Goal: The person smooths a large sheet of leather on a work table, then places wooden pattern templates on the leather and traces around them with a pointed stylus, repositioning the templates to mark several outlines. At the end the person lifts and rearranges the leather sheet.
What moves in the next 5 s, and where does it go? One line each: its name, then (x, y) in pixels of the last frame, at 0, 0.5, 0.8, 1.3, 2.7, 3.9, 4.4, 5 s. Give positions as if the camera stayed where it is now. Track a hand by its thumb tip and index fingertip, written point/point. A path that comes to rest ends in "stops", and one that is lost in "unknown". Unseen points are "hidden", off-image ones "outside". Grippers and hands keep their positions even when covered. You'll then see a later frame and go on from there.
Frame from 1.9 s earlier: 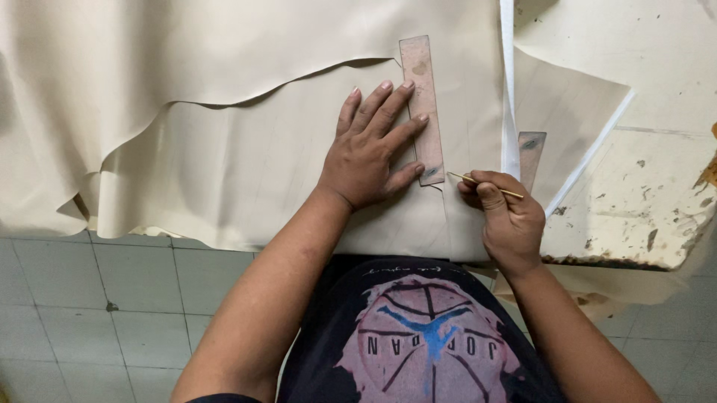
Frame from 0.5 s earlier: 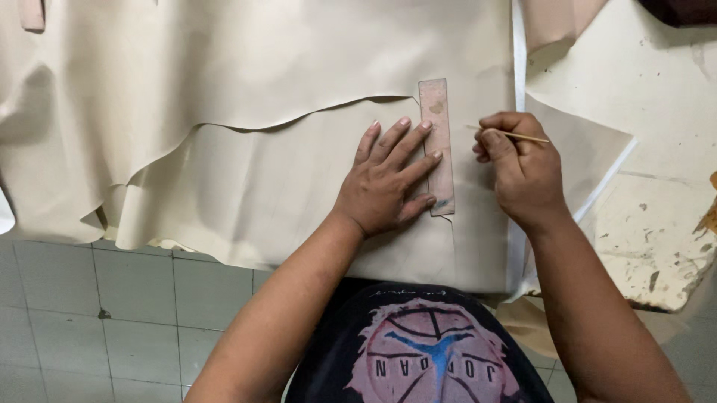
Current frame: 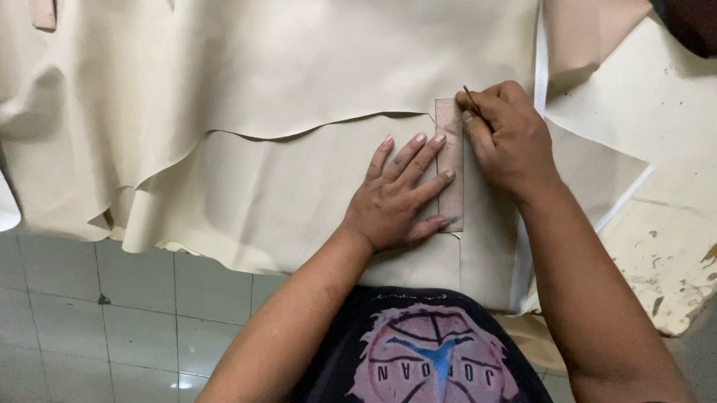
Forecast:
thin gold stylus: (472, 101) (503, 86) (478, 93) (487, 97) (486, 208) (488, 209) (492, 202) (486, 139)
left hand: (446, 220)/(449, 172) (448, 218)/(450, 175) (446, 218)/(449, 178) (447, 218)/(451, 177) (439, 210)/(448, 166) (443, 203)/(447, 164) (441, 182)/(446, 158) (460, 210)/(461, 189)
right hand: (470, 115)/(463, 96) (484, 88)/(476, 89) (467, 92)/(466, 88) (474, 96)/(482, 98) (481, 207)/(482, 205) (481, 208)/(485, 205) (485, 203)/(481, 196) (471, 119)/(473, 81)

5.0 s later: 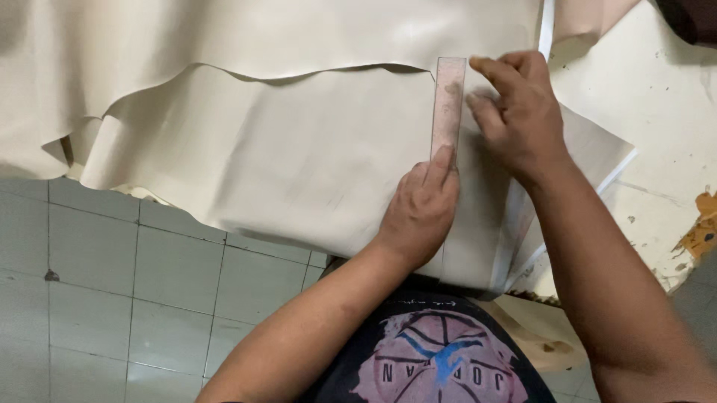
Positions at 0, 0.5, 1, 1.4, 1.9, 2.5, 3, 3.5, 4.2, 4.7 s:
thin gold stylus: (480, 119) (480, 62) (482, 60) (484, 56) (475, 101) (465, 153) (455, 166) (470, 105) (474, 47) (479, 39)
left hand: (448, 190)/(450, 169) (438, 205)/(434, 184) (439, 203)/(435, 185) (434, 200)/(437, 186) (436, 205)/(440, 188) (481, 215)/(472, 177) (480, 217)/(472, 180) (492, 169)/(465, 131) (479, 153)/(453, 100) (473, 167)/(466, 137)
right hand: (467, 95)/(473, 56) (442, 93)/(465, 48) (446, 92)/(466, 49) (452, 88)/(472, 49) (448, 87)/(471, 42) (456, 162)/(457, 152) (447, 177)/(447, 167) (458, 117)/(462, 113) (455, 52)/(466, 52) (463, 38)/(469, 37)

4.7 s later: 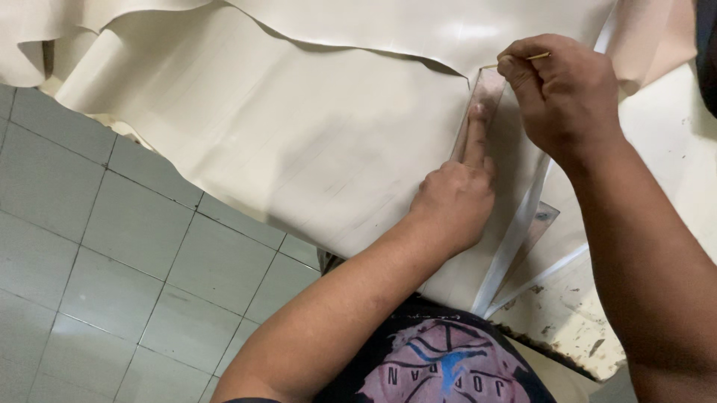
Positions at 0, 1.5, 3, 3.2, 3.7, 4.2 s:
thin gold stylus: (518, 62) (520, 211) (467, 228) (472, 227) (529, 248) hidden
rectangular template with red print: (470, 134) (465, 123) (477, 126) (479, 125) (421, 107) (397, 224)
left hand: (475, 189)/(474, 157) (437, 162)/(440, 154) (445, 164)/(449, 157) (445, 165)/(450, 156) (413, 150)/(411, 145) (405, 255)/(412, 250)
right hand: (504, 56)/(508, 57) (540, 192)/(503, 196) (451, 227)/(455, 220) (455, 227)/(459, 220) (522, 241)/(513, 238) (410, 274)/(406, 262)

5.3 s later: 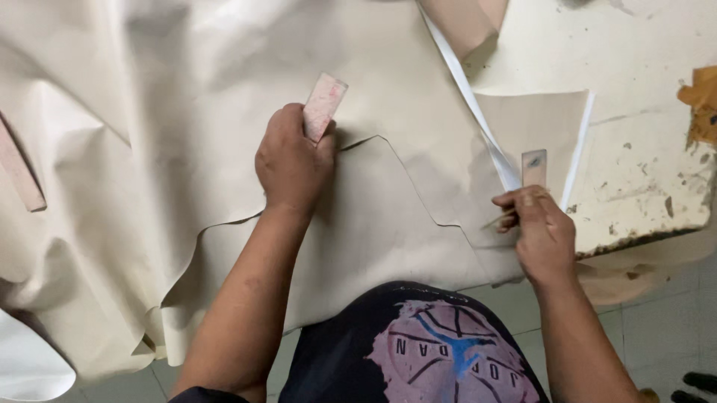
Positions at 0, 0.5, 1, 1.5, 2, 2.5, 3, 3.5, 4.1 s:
thin gold stylus: (502, 218) (436, 144) (436, 146) (512, 160) (516, 217) (506, 213) (491, 193) (453, 56) (466, 105)
rectangular template with red print: (314, 125) (320, 121) (324, 122) (319, 117) (262, 41) (257, 30) (257, 25) (268, 30) (282, 75)
large beige leather sheet: (202, 112) (202, 112) (202, 112) (216, 123) (183, 81) (183, 77) (178, 74) (184, 69) (196, 90)
left hand: (331, 126)/(309, 122) (349, 116)/(311, 120) (352, 118)/(317, 122) (344, 109)/(309, 116) (299, 30)/(254, 13) (305, 12)/(262, 13) (303, 16)/(264, 5) (312, 31)/(261, 39) (316, 82)/(270, 80)
right hand: (525, 193)/(503, 199) (415, 143)/(424, 136) (413, 145)/(422, 139) (490, 156)/(499, 152) (497, 210)/(505, 207) (484, 206)/(496, 202) (468, 183)/(480, 177) (414, 11)/(429, 6) (439, 86)/(452, 80)

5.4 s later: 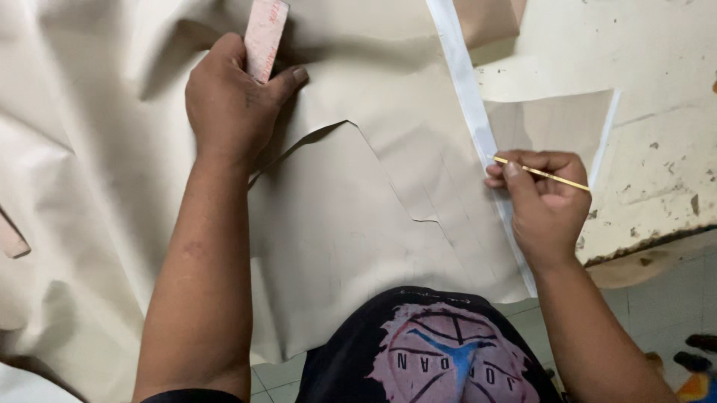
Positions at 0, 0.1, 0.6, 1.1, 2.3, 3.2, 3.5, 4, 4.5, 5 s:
thin gold stylus: (540, 172) (535, 204) (510, 216) (508, 223) (507, 221) (516, 205) (516, 205) (506, 212) (502, 220) (578, 204)
rectangular template with red print: (260, 63) (251, 59) (245, 53) (250, 60) (251, 60) (243, 56) (245, 55) (240, 57) (242, 57) (252, 58)
large beige leather sheet: (168, 112) (161, 117) (170, 108) (176, 110) (176, 112) (192, 117) (195, 115) (175, 117) (173, 116) (175, 108)
left hand: (302, 75)/(252, 78) (295, 76)/(245, 77) (296, 50)/(252, 54) (300, 37)/(245, 53) (298, 36)/(246, 51) (286, 41)/(245, 48) (287, 42)/(246, 49) (281, 40)/(237, 48) (283, 35)/(239, 49) (297, 35)/(247, 48)
right hand: (512, 160)/(527, 155) (508, 195)/(519, 189) (485, 204)/(496, 201) (482, 208)/(496, 206) (481, 206)/(495, 206) (487, 193)/(500, 192) (486, 195)/(499, 194) (476, 201)/(493, 200) (476, 209)/(488, 210) (554, 185)/(556, 181)

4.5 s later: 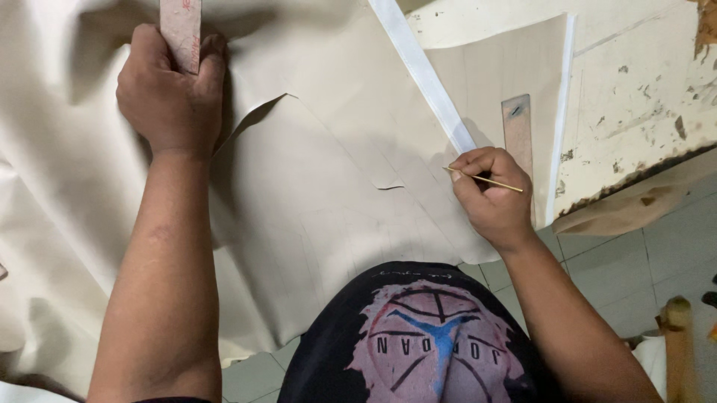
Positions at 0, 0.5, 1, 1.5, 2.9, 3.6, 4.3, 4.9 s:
thin gold stylus: (484, 179) (559, 149) (581, 102) (593, 107) (536, 178) hidden hidden (461, 113)
rectangular template with red print: (183, 52) (193, 51) (200, 54) (195, 46) (203, 52) (369, 167) (384, 214) (384, 214)
rectangular template with dark spot: (519, 146) (519, 146) (519, 146) (519, 146) (519, 146) (540, 157) (491, 157) (390, 98)
large beige leather sheet: (106, 118) (111, 110) (109, 118) (105, 118) (108, 117) (123, 115) stops
left hand: (219, 21)/(175, 42) (234, 19)/(182, 41) (237, 20)/(186, 40) (235, 8)/(183, 29) (239, 20)/(188, 46) (379, 179)/(363, 142) (313, 160)/(283, 124) (400, 206)/(399, 177)
right hand: (456, 172)/(468, 171) (532, 134)/(534, 130) (566, 88)/(574, 51) (578, 72)/(595, 26) (532, 162)/(513, 162) (538, 183)/(549, 183) (517, 174)/(526, 167) (431, 127)/(434, 115)

